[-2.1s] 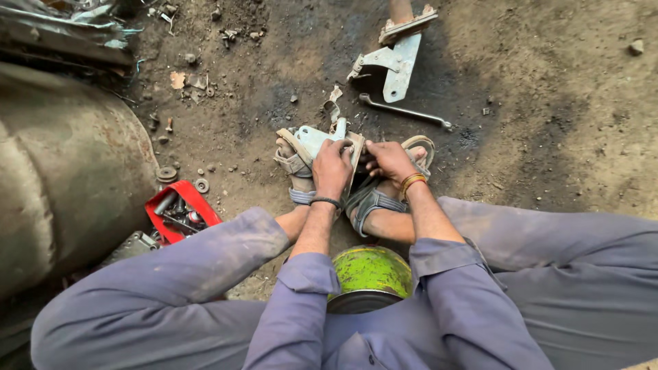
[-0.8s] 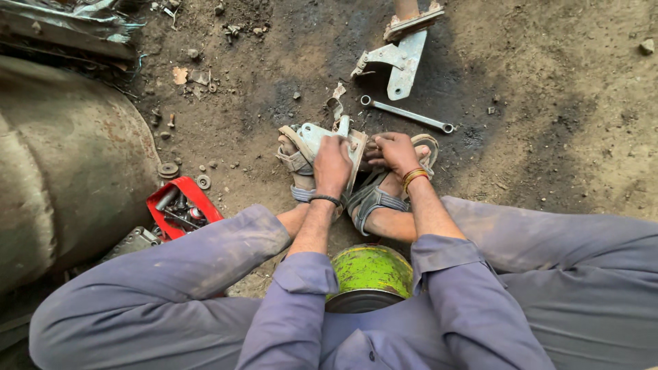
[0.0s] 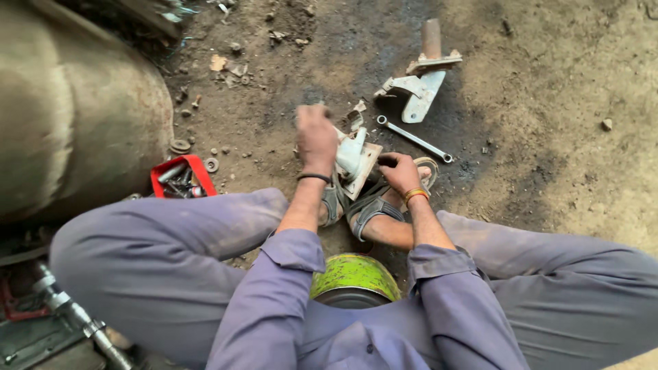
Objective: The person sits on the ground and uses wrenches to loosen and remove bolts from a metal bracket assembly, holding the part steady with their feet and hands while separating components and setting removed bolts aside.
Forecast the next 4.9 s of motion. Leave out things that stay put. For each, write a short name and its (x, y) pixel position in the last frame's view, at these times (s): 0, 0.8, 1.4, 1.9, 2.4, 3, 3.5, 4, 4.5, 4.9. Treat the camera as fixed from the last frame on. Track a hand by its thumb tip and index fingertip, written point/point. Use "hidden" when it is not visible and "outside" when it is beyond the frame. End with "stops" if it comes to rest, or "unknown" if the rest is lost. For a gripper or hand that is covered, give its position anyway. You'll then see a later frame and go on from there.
metal bracket assembly with pipe stub and rounded fork plates: (357, 162) (343, 160) (352, 153) (352, 152) (368, 145) (374, 115) (362, 135) (356, 141) stops
short open-end wrench: hidden hidden hidden hidden hidden hidden hidden (407, 201) (405, 187) (405, 202)
left hand: (323, 117)/(327, 114) (335, 152)/(334, 151) (342, 162)/(347, 166) (352, 166)/(358, 167) (359, 174)/(360, 168) (344, 140)/(328, 138) (351, 173)/(351, 169) (353, 185)/(340, 179) (341, 163)/(342, 167) (386, 188)/(390, 197)
right hand: (381, 167)/(378, 156) (386, 158)/(384, 150) (363, 194)/(373, 188) (366, 165)/(377, 179) (406, 122)/(401, 125) (428, 141)/(427, 141) (418, 140)/(415, 134) (391, 176)/(390, 175) (401, 166)/(397, 165) (403, 168)/(399, 171)

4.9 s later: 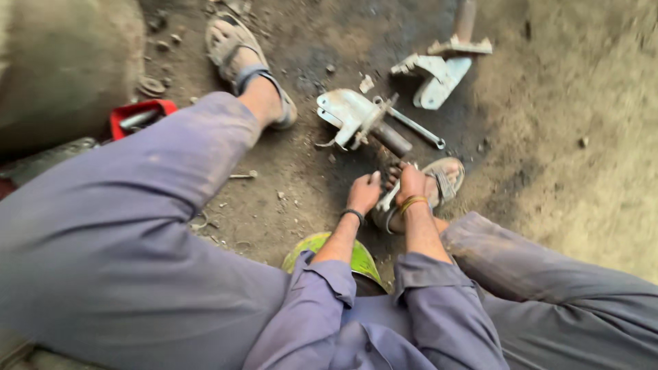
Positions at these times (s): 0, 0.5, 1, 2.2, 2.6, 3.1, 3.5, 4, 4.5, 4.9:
metal bracket assembly with pipe stub and rounded fork plates: (360, 119) (369, 122) (367, 120) (367, 120) (367, 120) (367, 120) (367, 120) (367, 120) (367, 125) (384, 124)
long double ring wrench: (412, 123) (412, 123) (412, 123) (442, 129) (432, 117) (389, 145) (345, 106) (364, 148) (314, 130) (375, 131)
short open-end wrench: (394, 190) (351, 170) (348, 157) (409, 96) (425, 111) (402, 141) (424, 150) (415, 169) (417, 167) (425, 168)
left hand: (378, 175)/(379, 183) (355, 179)/(350, 185) (346, 162)/(338, 173) (398, 120)/(399, 123) (413, 127)/(414, 127) (356, 87)/(326, 67) (349, 138)/(348, 132) (358, 149)/(358, 170) (341, 136)/(329, 134) (365, 150)/(361, 142)
right hand: (398, 156)/(393, 158) (392, 162)/(383, 152) (419, 152)/(415, 152) (496, 86)/(467, 98) (492, 111)/(516, 76) (397, 161)/(394, 166) (411, 156)/(401, 155) (423, 143)/(410, 148) (420, 137)/(410, 143) (432, 135)/(420, 140)

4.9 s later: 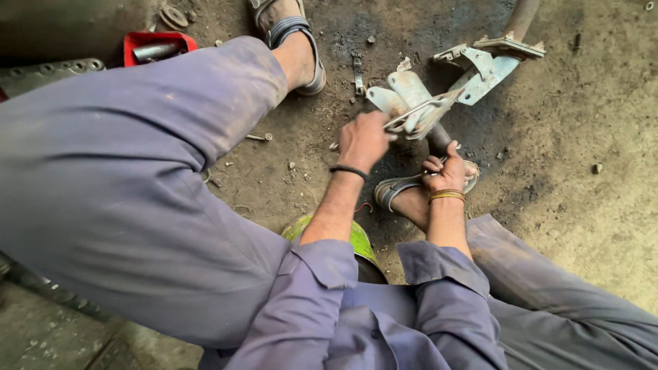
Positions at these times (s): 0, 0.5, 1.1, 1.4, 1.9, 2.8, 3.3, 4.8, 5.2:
metal bracket assembly with pipe stub and rounded fork plates: (418, 108) (432, 92) (413, 110) (408, 113) (405, 108) (397, 112) stops
long double ring wrench: (406, 114) (411, 75) (376, 72) (395, 61) (387, 31) (374, 147) (373, 150) (364, 148) (340, 138)
short open-end wrench: (441, 162) (454, 138) (446, 127) (436, 139) (432, 150) (396, 151) (403, 171) (387, 150) (366, 158)
left hand: (389, 133)/(387, 123) (411, 95)/(402, 92) (382, 95)/(371, 104) (396, 76)/(387, 77) (398, 46)/(382, 31) (368, 152)/(369, 168) (365, 145)/(358, 159) (360, 147)/(355, 161) (337, 138)/(334, 154)
right hand: (456, 131)/(441, 134) (477, 110)/(454, 106) (436, 112)/(432, 113) (432, 127)/(429, 124) (442, 119)/(423, 124) (396, 146)/(386, 151) (400, 157)/(393, 159) (389, 147)/(391, 139) (375, 147)/(366, 148)

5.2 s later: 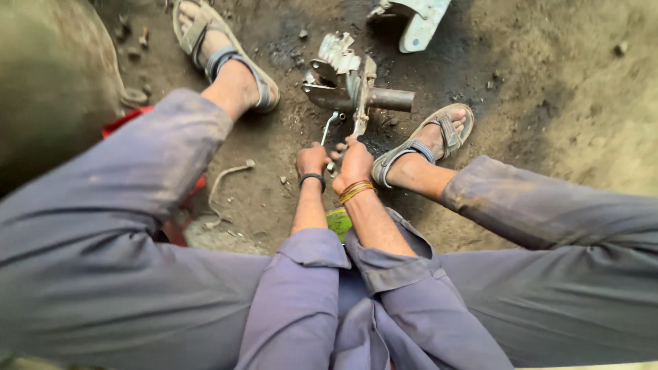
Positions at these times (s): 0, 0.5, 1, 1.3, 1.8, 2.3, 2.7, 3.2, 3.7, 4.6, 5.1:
long double ring wrench: (325, 134) (301, 111) (289, 94) (273, 115) (334, 112) (330, 103) (324, 129) (331, 130) (338, 131) (370, 131) (365, 134)
short open-end wrench: (347, 144) (338, 125) (336, 124) (332, 122) (338, 125) (335, 126) (339, 128) (342, 124) (362, 129) (391, 135) (397, 152)
left hand: (317, 136)/(323, 152) (291, 122)/(296, 135) (279, 103)/(290, 125) (302, 135)/(305, 135) (315, 122)/(322, 130) (319, 122)/(318, 134) (304, 122)/(297, 141) (285, 109)/(287, 140) (327, 137)/(332, 154) (360, 133)/(360, 146) (353, 129)/(358, 142)
right hand: (351, 130)/(343, 134) (328, 118)/(319, 115) (333, 119)/(329, 115) (342, 113)/(337, 115) (348, 112)/(343, 117) (346, 112)/(341, 121) (338, 114)/(329, 116) (345, 112)/(328, 124) (361, 125)/(357, 139) (388, 116)/(376, 136) (403, 124)/(390, 148)

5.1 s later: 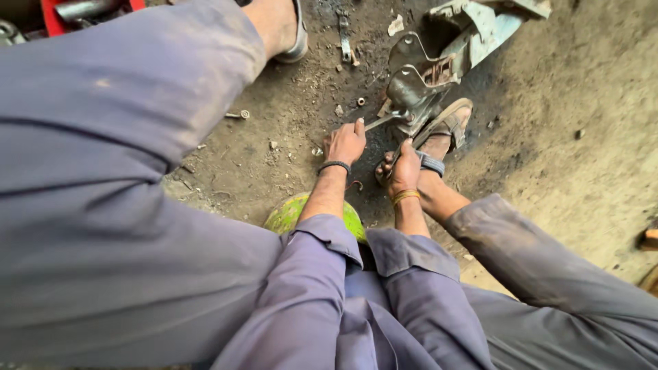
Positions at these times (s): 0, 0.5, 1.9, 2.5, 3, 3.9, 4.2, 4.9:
long double ring wrench: (369, 126) (370, 130) (365, 129) (370, 129) (362, 128) (366, 128) (375, 130) (381, 133)
short open-end wrench: (397, 157) (388, 155) (392, 132) (388, 133) (387, 129) (399, 124) (401, 157) (402, 166)
left hand: (362, 118)/(357, 131) (363, 125)/(359, 133) (363, 127)/(354, 142) (366, 132)/(355, 144) (360, 136)/(341, 151) (362, 128)/(353, 144) (373, 129)/(363, 144) (377, 133)/(355, 153)
right hand: (412, 133)/(392, 151) (403, 135)/(385, 145) (410, 128)/(376, 152) (409, 129)/(384, 152) (405, 128)/(374, 150) (407, 118)/(393, 128) (409, 116)/(404, 134) (406, 109)/(419, 131)

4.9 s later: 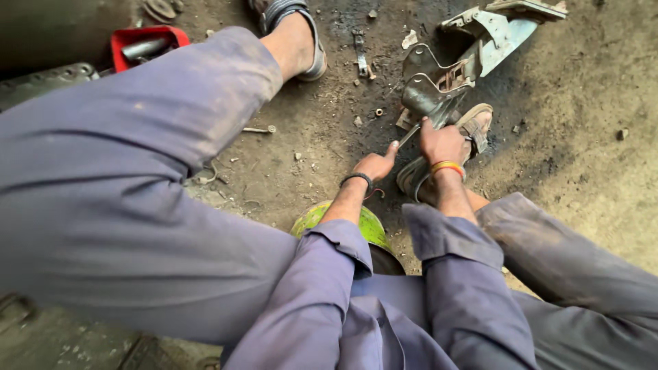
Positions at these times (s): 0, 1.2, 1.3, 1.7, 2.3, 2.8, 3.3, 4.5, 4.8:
long double ring wrench: (402, 142) (397, 139) (396, 140) (399, 139) (375, 148) (377, 157) (395, 144) (409, 145) (404, 142)
short open-end wrench: (425, 173) (423, 163) (424, 162) (431, 155) (424, 129) (431, 135) (441, 144) (449, 51) (452, 107)
left hand: (398, 141)/(378, 162) (394, 137)/(377, 159) (394, 137)/(379, 161) (401, 137)/(381, 166) (382, 135)/(367, 162) (393, 138)/(374, 161) (399, 133)/(385, 163) (413, 135)/(403, 168) (395, 132)/(393, 149)
right hand: (425, 116)/(440, 138) (427, 133)/(417, 137) (427, 133)/(418, 138) (449, 106)/(448, 116) (417, 141)/(408, 152) (426, 137)/(419, 138) (440, 145)/(433, 155) (476, 88)/(488, 94) (481, 137)/(483, 140)

